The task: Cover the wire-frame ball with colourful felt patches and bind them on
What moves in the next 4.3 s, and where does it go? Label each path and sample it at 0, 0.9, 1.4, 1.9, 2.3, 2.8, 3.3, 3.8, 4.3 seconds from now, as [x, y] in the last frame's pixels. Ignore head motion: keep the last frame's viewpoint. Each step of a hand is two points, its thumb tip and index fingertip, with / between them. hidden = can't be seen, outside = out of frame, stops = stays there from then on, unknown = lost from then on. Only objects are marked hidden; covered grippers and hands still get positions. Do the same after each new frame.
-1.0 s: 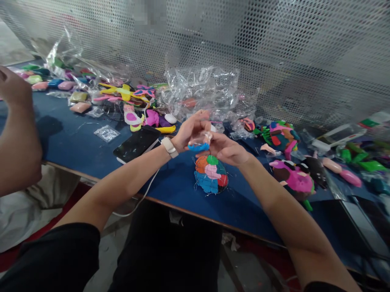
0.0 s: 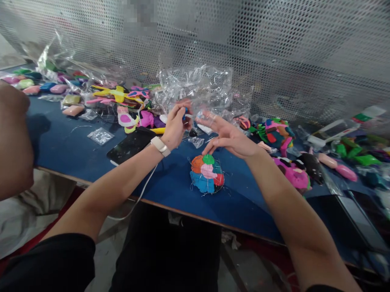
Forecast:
small clear plastic bag: [206, 116] [200, 120] [200, 122] [208, 114] [207, 116] [216, 120] [223, 121] [223, 122] [223, 127]
left hand: [187, 103]/[190, 108] [187, 100]/[195, 115] [195, 109]/[207, 112] [185, 118]/[179, 125] [178, 130]/[180, 130] [182, 121]/[183, 126] [198, 124]/[195, 129] [197, 128]/[196, 126] [196, 126]/[196, 122]
right hand: [209, 145]/[200, 109] [197, 149]/[190, 113] [194, 150]/[189, 117] [202, 135]/[202, 105] [199, 136]/[198, 110] [206, 121]/[208, 127] [214, 115]/[222, 131] [214, 118]/[224, 132] [223, 113]/[222, 122]

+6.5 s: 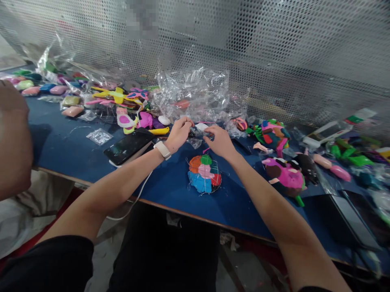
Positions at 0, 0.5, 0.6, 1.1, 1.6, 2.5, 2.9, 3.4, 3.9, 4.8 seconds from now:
small piece of blue clay: hidden [191, 132] [193, 131] [202, 132] [213, 135] [225, 153] [227, 153] [226, 154] hidden hidden
small clear plastic bag: [209, 135] [216, 60] [205, 48] hidden hidden hidden hidden hidden hidden hidden
left hand: [189, 125]/[192, 127] [192, 132]/[195, 127] [193, 133]/[197, 127] [207, 129]/[210, 134] [208, 133]/[205, 145] [199, 160]/[196, 158] [198, 158]/[197, 160] [193, 158]/[199, 161] [195, 155]/[192, 160] [197, 154]/[201, 158]
right hand: [204, 137]/[201, 135] [237, 104]/[238, 93] [225, 113]/[227, 102] [202, 134]/[199, 130] [208, 136]/[207, 136] [214, 149]/[211, 151] [217, 148]/[213, 150] stops

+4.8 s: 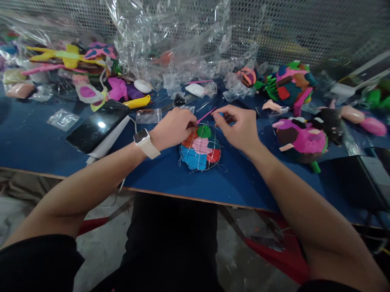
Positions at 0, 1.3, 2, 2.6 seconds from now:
left hand: [189, 127]/[195, 130] [199, 132]/[198, 131] [194, 129]/[200, 130] [204, 150]/[200, 153]

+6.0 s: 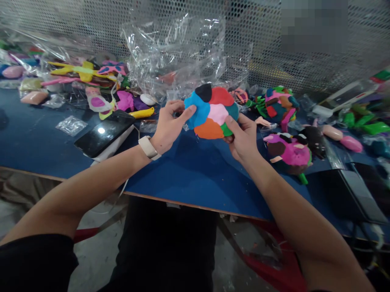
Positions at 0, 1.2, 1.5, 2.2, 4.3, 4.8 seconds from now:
wire-frame shell with colourful patches: [210, 112] [209, 115] [208, 114] [204, 121] [200, 128] [203, 125]
left hand: [198, 104]/[187, 118] [205, 112]/[194, 122] [190, 97]/[182, 110] [196, 104]/[191, 101] [203, 103]/[196, 108] [207, 122]/[204, 106]
right hand: [225, 115]/[225, 124] [223, 117]/[224, 126] [222, 119]/[224, 127] [215, 123]/[219, 132] [209, 130]/[218, 139] [217, 126]/[218, 120]

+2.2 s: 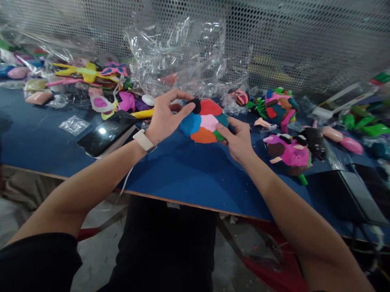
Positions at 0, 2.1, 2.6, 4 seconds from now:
wire-frame shell with colourful patches: [204, 122] [200, 128] [203, 125] [203, 166]
left hand: [197, 104]/[191, 101] [203, 103]/[196, 108] [207, 122]/[204, 107] [173, 186]/[198, 177]
right hand: [215, 124]/[219, 132] [209, 131]/[218, 139] [217, 126]/[218, 120] [227, 124]/[218, 120]

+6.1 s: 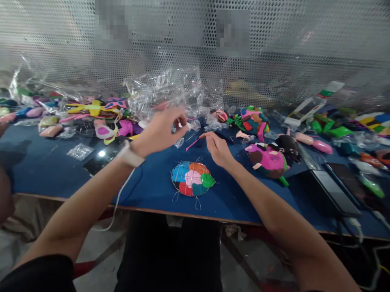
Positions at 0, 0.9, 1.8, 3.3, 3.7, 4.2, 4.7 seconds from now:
small piece of blue clay: hidden hidden [211, 150] [202, 152] [205, 151] [209, 149] hidden
white clay in a clear bag: [188, 127] [191, 137] [184, 143] [191, 143] [189, 144] [183, 147] [174, 136]
left hand: [186, 130]/[189, 126] [192, 141]/[193, 137] [183, 147]/[184, 133] [182, 148]/[183, 152] [184, 152]/[185, 155] [190, 155]/[188, 138] [172, 141]/[177, 133]
right hand: [207, 135]/[199, 140] [207, 136]/[201, 134] [196, 146]/[196, 149] [193, 151]/[200, 155] [195, 149]/[201, 153] [195, 144]/[201, 147] [238, 133]/[241, 130]

